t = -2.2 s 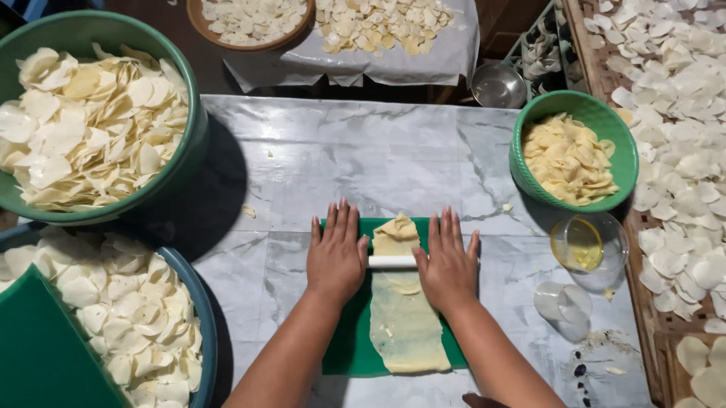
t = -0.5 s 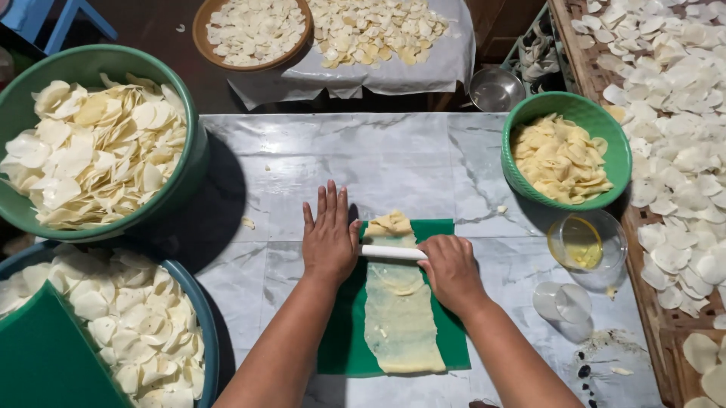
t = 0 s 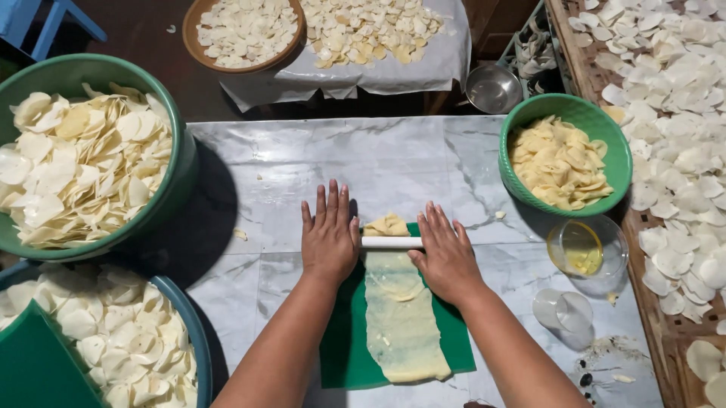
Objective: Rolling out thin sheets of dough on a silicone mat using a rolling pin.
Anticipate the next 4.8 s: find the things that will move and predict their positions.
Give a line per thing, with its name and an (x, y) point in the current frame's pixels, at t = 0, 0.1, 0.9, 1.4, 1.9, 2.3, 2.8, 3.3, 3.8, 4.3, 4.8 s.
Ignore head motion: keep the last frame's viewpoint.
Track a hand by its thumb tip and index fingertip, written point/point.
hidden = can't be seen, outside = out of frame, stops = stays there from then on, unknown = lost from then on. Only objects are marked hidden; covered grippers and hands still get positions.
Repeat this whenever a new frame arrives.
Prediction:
white rolling pin: (391, 243) (390, 239) (385, 228) (385, 225) (389, 247) (385, 272) (396, 308) (402, 327) (406, 348) (412, 366) (424, 403)
left hand: (358, 220)/(345, 187) (360, 211)/(347, 180) (368, 315)/(343, 281) (370, 315)/(344, 281) (353, 209)/(343, 184) (355, 274)/(338, 242) (361, 312)/(348, 277) (367, 321)/(355, 286) (373, 329)/(359, 295) (377, 342)/(362, 304) outside/(371, 399)
right hand: (410, 252)/(420, 216) (406, 239)/(422, 209) (355, 219)/(349, 193) (354, 212)/(349, 180) (414, 210)/(425, 180) (415, 263)/(424, 230) (429, 299)/(440, 267) (433, 308)/(440, 276) (427, 320)/(433, 288) (433, 336)/(435, 302) (470, 407)/(468, 398)

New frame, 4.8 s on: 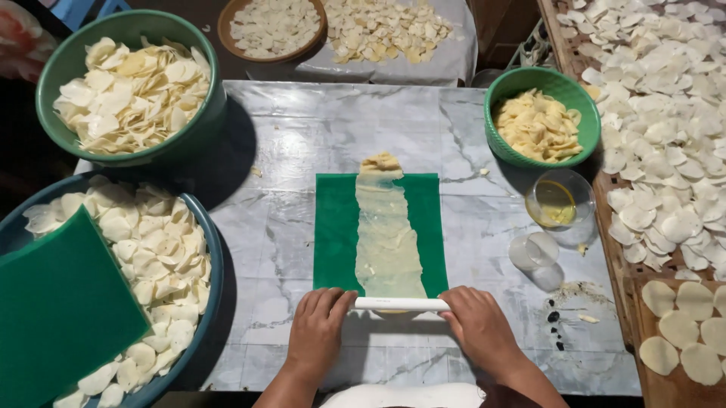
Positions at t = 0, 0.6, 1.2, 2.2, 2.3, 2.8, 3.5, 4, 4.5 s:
white rolling pin: (399, 304) (381, 230) (375, 190) (377, 162) (377, 162) (379, 165) (381, 164) (379, 174) (371, 161)
small dough lump: (380, 163) (380, 163) (373, 157) (382, 157) (381, 155) (387, 152) (433, 139) (422, 228) (423, 214)
left hand: (339, 307)/(353, 293) (353, 214)/(340, 192) (369, 194)/(365, 172) (363, 126)/(346, 106) (363, 126)/(347, 105) (362, 129)/(350, 110) (370, 127)/(355, 114) (367, 186)/(367, 170) (361, 167)/(358, 158)
right hand: (442, 313)/(441, 306) (403, 215)/(420, 188) (377, 155)/(375, 140) (377, 166)/(379, 150) (381, 158)/(382, 152) (393, 152)/(386, 143) (431, 143)/(439, 130) (426, 232)/(436, 229) (459, 200)/(465, 179)

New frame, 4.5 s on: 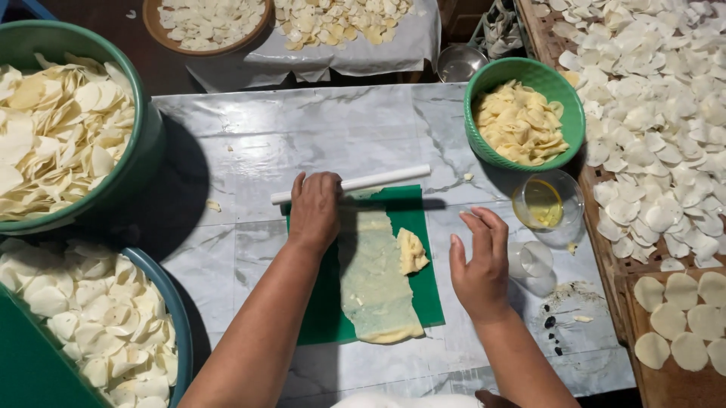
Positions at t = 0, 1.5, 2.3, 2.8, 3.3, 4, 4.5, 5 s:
white rolling pin: (352, 185) (394, 251) (405, 247) (410, 261) (411, 267) (404, 271) (408, 281) (417, 276)
left hand: (341, 192)/(337, 183) (382, 264)/(377, 229) (372, 237)/(354, 210) (367, 234)/(349, 202) (374, 257)/(361, 225) (376, 255)/(361, 227) (381, 273)/(371, 241) (386, 274)/(371, 242)
right hand: (458, 234)/(464, 214) (437, 258)/(433, 240) (432, 240)/(448, 209) (438, 226)/(453, 200) (438, 254)/(454, 225) (431, 259)/(444, 229) (446, 290)/(443, 276) (433, 288)/(443, 252)

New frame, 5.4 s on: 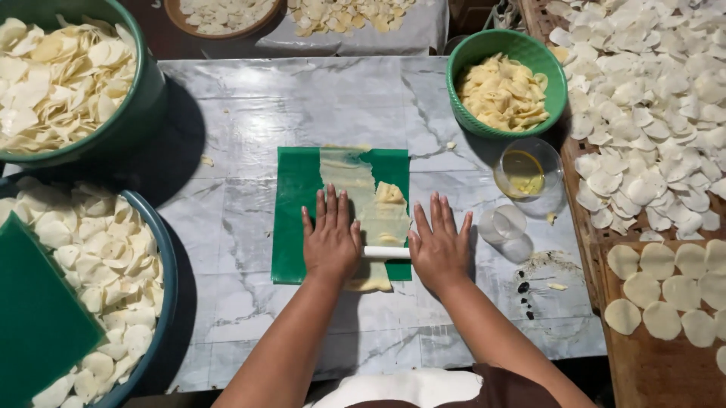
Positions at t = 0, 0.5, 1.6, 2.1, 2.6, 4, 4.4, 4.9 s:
white rolling pin: (387, 252) (386, 278) (378, 220) (366, 199) (361, 177) (360, 170) (356, 192) (360, 169)
left hand: (359, 223)/(343, 194) (351, 271)/(348, 243) (350, 234)/(333, 203) (328, 159)/(306, 132) (332, 170)/(322, 140) (356, 249)/(347, 217) (332, 196)/(318, 166) (330, 140)/(313, 117)
right hand: (407, 232)/(416, 206) (420, 290)/(419, 277) (381, 227)/(397, 188) (357, 169)/(375, 135) (367, 169)/(378, 138) (326, 139)/(341, 110) (373, 178)/(393, 153) (361, 132)/(380, 108)

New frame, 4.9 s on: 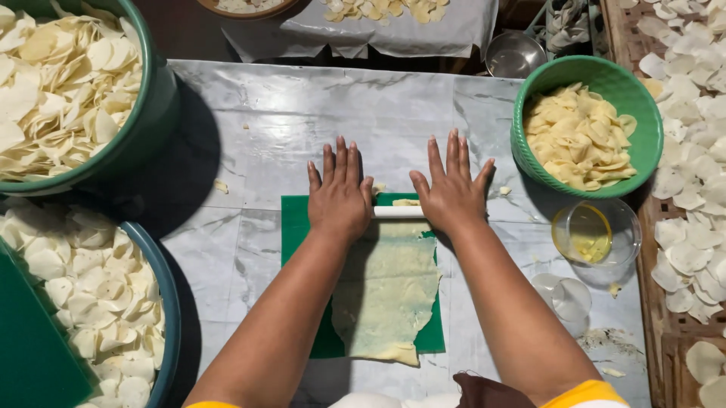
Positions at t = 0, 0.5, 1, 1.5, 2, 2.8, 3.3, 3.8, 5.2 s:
white rolling pin: (403, 212) (401, 236) (403, 252) (403, 222) (404, 228) (404, 208) (400, 215) (401, 200) (395, 193)
small dough lump: (406, 203) (406, 203) (405, 214) (409, 216) (412, 218) hidden hidden hidden hidden
left hand: (372, 178)/(353, 146) (372, 228)/(354, 191) (362, 255)/(365, 242) (362, 228)/(367, 211) (370, 245)/(377, 219) (372, 188)/(360, 158) (368, 182)/(351, 150) (367, 265)/(373, 239) (333, 260)/(311, 223)
right hand: (408, 171)/(431, 141) (415, 224)/(441, 187) (414, 216)/(413, 207) (434, 213)/(447, 223) (436, 226)/(449, 197) (425, 179)/(441, 149) (413, 178)/(435, 148) (449, 218)/(448, 203) (435, 219)/(439, 201)

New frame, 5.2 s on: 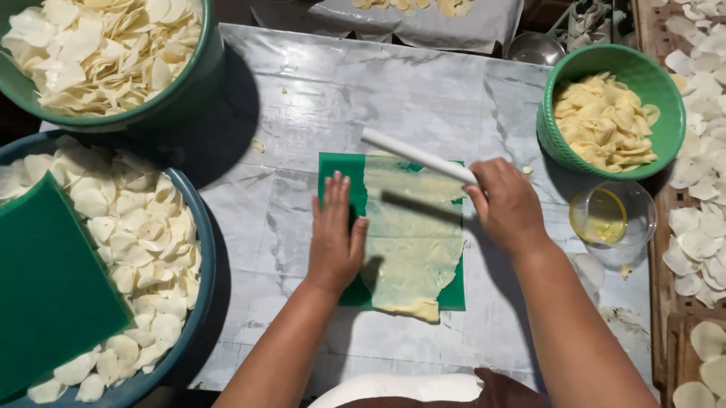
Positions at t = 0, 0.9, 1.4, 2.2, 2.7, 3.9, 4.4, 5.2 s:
white rolling pin: (429, 160) (445, 249) (445, 249) (435, 244) (422, 293) (417, 277) (411, 294) (409, 304)
thin dough sheet: (413, 236) (427, 232) stops
left hand: (365, 217)/(347, 179) (393, 310)/(392, 309) (393, 305)/(400, 316) (384, 288)/(387, 283) (391, 269)/(382, 234) (379, 255)/(364, 219) (373, 261)/(363, 224) (371, 264)/(358, 225)
right hand: (466, 188)/(471, 171) (434, 322)/(439, 318) (442, 316)/(450, 303) (471, 267)/(470, 249) (457, 301)/(446, 279) (462, 286)/(453, 273) (429, 305)/(445, 267) (440, 278)/(460, 246)

